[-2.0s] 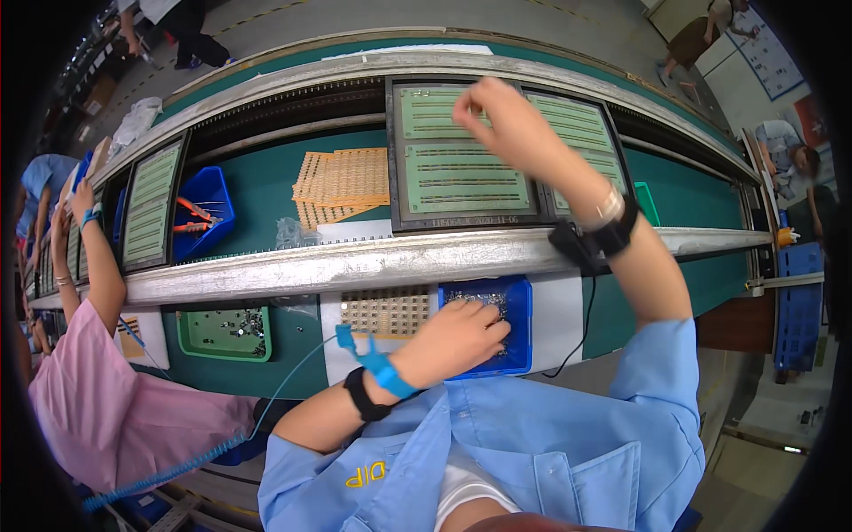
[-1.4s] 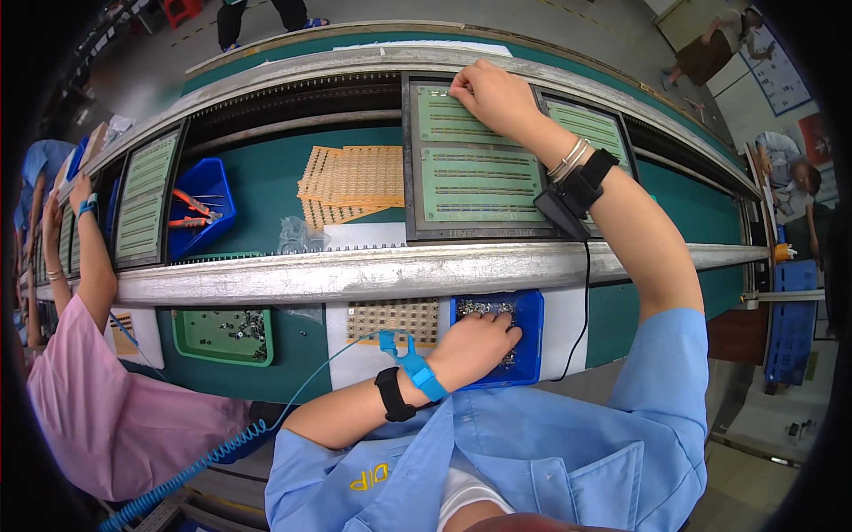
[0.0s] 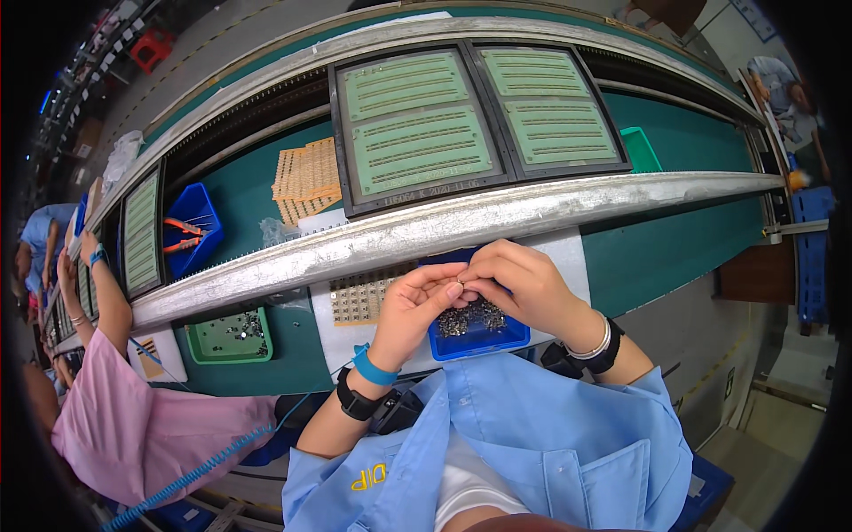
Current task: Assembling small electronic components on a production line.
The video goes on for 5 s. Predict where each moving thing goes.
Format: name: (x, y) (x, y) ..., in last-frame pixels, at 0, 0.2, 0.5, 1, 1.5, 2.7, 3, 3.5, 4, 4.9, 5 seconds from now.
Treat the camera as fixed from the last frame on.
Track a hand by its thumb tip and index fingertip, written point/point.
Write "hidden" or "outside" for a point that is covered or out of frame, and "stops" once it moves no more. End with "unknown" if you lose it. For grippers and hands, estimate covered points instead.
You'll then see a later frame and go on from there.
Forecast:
small metal component: (459, 281) (460, 275) (464, 269) (466, 267) (462, 267) (435, 289) (435, 283) (377, 64) (370, 70) hidden hidden
left hand: (455, 286)/(460, 272) (456, 284)/(464, 272) (456, 279)/(459, 270) (447, 273)/(450, 262) (447, 280)/(451, 264) (432, 293)/(438, 282) (433, 286)/(436, 279) (436, 289)/(449, 276) stops
right hand: (473, 290)/(471, 278) (476, 279)/(476, 272) (474, 277)/(479, 267) (475, 275)/(475, 265) (491, 267)/(476, 257) (454, 299)/(449, 284) (451, 287)/(451, 273) (379, 65)/(388, 61) (375, 68)/(381, 63) (446, 287)/(446, 274) (447, 287)/(447, 274)

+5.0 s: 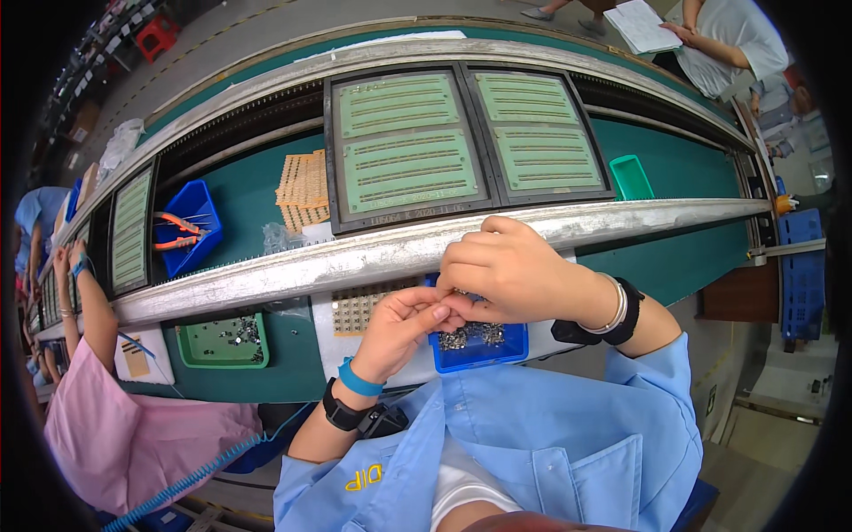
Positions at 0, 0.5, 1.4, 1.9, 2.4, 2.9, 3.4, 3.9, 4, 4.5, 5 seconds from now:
small metal component: (442, 299) (404, 95) (383, 84) hidden hidden hidden hidden hidden hidden hidden hidden
small metal component: hidden (448, 301) (440, 306) (415, 301) (399, 114) (391, 81) hidden hidden hidden hidden hidden
left hand: (439, 303)/(454, 294) (437, 307)/(442, 298) (436, 312)/(437, 298) (413, 298)/(399, 276) (480, 320)/(475, 297) (480, 318)/(480, 317) (491, 326)/(494, 318) (447, 293)/(456, 284) (445, 293)/(454, 284) (449, 293)/(452, 284) (440, 291)/(444, 283)
right hand: (455, 303)/(456, 290) (404, 91)/(414, 85) (386, 80)/(393, 75) (431, 312)/(430, 298) (405, 118)/(408, 110) (390, 77)/(394, 76) (397, 77)/(401, 71) (468, 301)/(458, 288) (468, 297)/(461, 286) (471, 289)/(463, 274) (469, 294)/(464, 283)

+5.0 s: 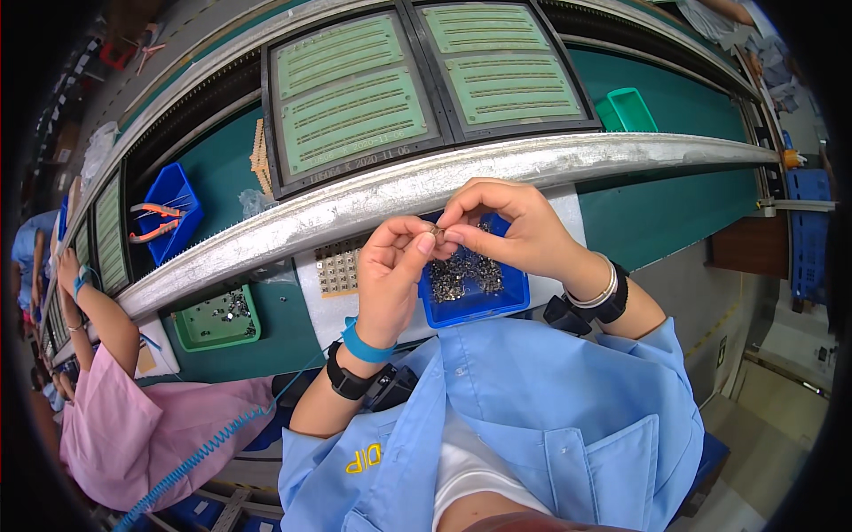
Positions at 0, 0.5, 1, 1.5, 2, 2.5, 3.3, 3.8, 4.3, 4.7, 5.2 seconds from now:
small metal component: (435, 231) (448, 242) (445, 245) (431, 242) (337, 48) (316, 42) hidden hidden hidden hidden hidden
small metal component: hidden hidden hidden hidden (389, 254) (383, 263) (375, 250) (369, 241) (376, 239) (376, 242) (376, 262)
left hand: (423, 237)/(427, 228) (429, 242)/(441, 234) (427, 250)/(457, 246) (422, 247)/(422, 235) (386, 262)/(381, 257) (383, 269)/(379, 259) (341, 258)/(352, 242) (362, 251)/(376, 229) (372, 247)/(385, 225) (372, 251)/(385, 228) (362, 264)/(373, 253)
right hand: (455, 238)/(448, 226) (463, 244)/(463, 238) (457, 258)/(455, 249) (448, 243)/(443, 234) (329, 41)/(338, 40) (312, 40)/(320, 33) (341, 252)/(335, 237) (402, 250)/(375, 235) (402, 256)/(396, 242) (391, 250)/(384, 236) (382, 265)/(372, 253)

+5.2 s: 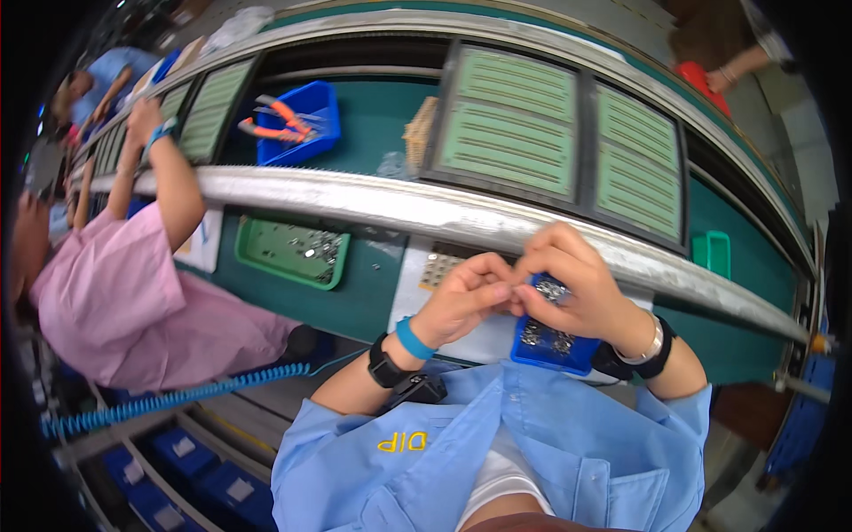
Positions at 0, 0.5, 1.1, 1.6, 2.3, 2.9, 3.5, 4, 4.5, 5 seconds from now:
small metal component: (514, 286) (525, 158) (525, 67) (514, 62) hidden hidden hidden hidden hidden hidden
small metal component: hidden hidden hidden hidden (491, 301) (504, 295) (529, 50) (505, 56) (500, 57) (483, 51)
left hand: (496, 280)/(508, 276) (515, 281)/(517, 276) (484, 283)/(479, 288) (500, 300)/(498, 296) (482, 304)/(483, 294) (499, 304)/(494, 291) (242, 333)/(131, 60) (116, 413)/(44, 323) (122, 423)/(52, 352) (213, 455)/(144, 417)
right hand: (522, 291)/(524, 278) (549, 220)/(544, 211) (527, 66)/(533, 65) (516, 59)/(524, 57) (505, 300)/(498, 294) (508, 300)/(509, 290) (537, 51)/(541, 51) (515, 52)/(520, 52) (511, 59)/(514, 59) (488, 47)/(492, 46)

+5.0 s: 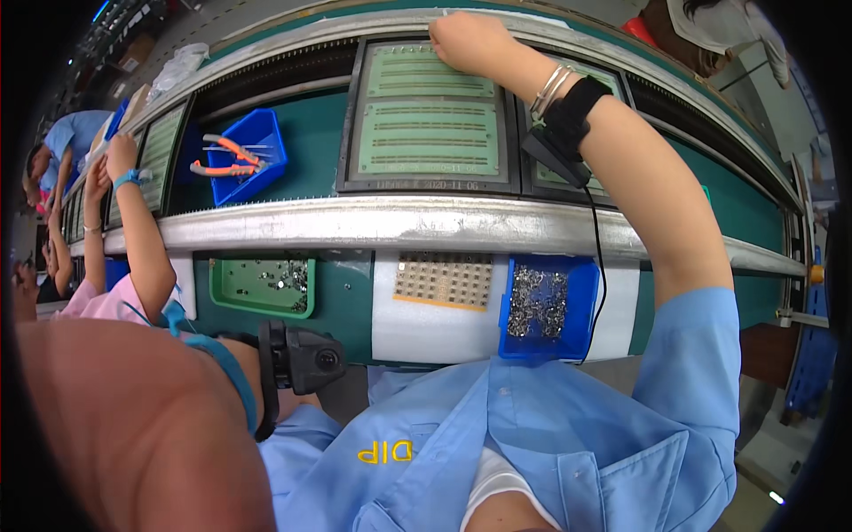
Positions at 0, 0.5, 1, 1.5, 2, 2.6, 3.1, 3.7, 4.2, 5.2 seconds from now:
handful of small metal components: hidden hidden hidden (559, 304) (549, 292) (550, 287) (550, 299) (556, 297) (555, 299) (546, 291)
left hand: (209, 486)/(137, 454) (545, 332)/(556, 322) (541, 319)/(544, 312) (552, 309)/(555, 306) (553, 292)/(551, 283) (550, 285)/(563, 273) (555, 293)/(561, 294) (557, 289)/(563, 289) (560, 294)/(566, 297) (548, 284)/(556, 286)
right hand: (439, 44)/(443, 42) (481, 42)/(484, 40) (525, 209)/(517, 170) (621, 222)/(623, 194) (567, 303)/(572, 285) (568, 299)/(576, 287) (575, 308)/(581, 294) (601, 255)/(604, 244) (564, 62)/(568, 67) (565, 131)/(565, 121)

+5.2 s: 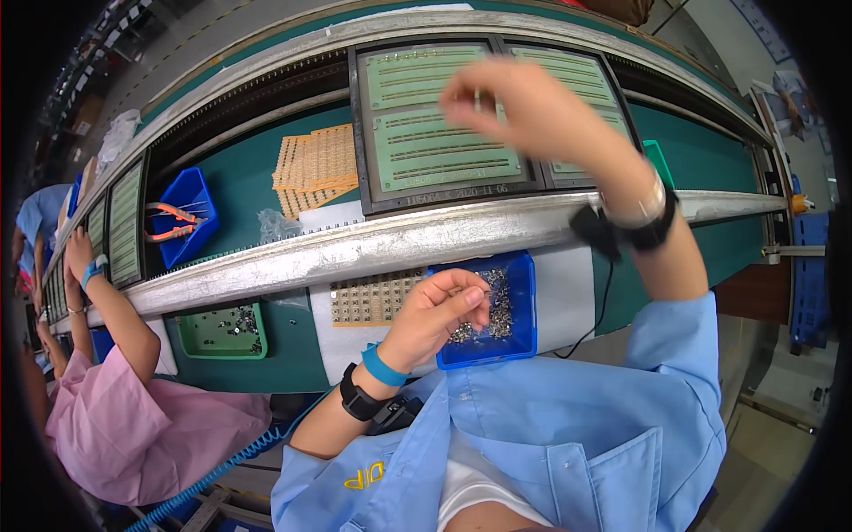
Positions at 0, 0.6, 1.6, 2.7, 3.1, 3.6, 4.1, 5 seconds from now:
left hand: (473, 291)/(484, 289) (467, 278)/(482, 269) (487, 297)/(501, 285) (481, 281)/(503, 264) (476, 289)/(503, 273) (482, 287)/(508, 266) (454, 276)/(496, 260) (489, 295)/(506, 283)
right hand: (453, 120)/(453, 107) (499, 266)/(500, 259) (449, 47)/(454, 41) (473, 49)/(475, 45) (450, 48)/(457, 48) (451, 50)/(456, 44) (489, 307)/(484, 298) (512, 289)/(513, 282)

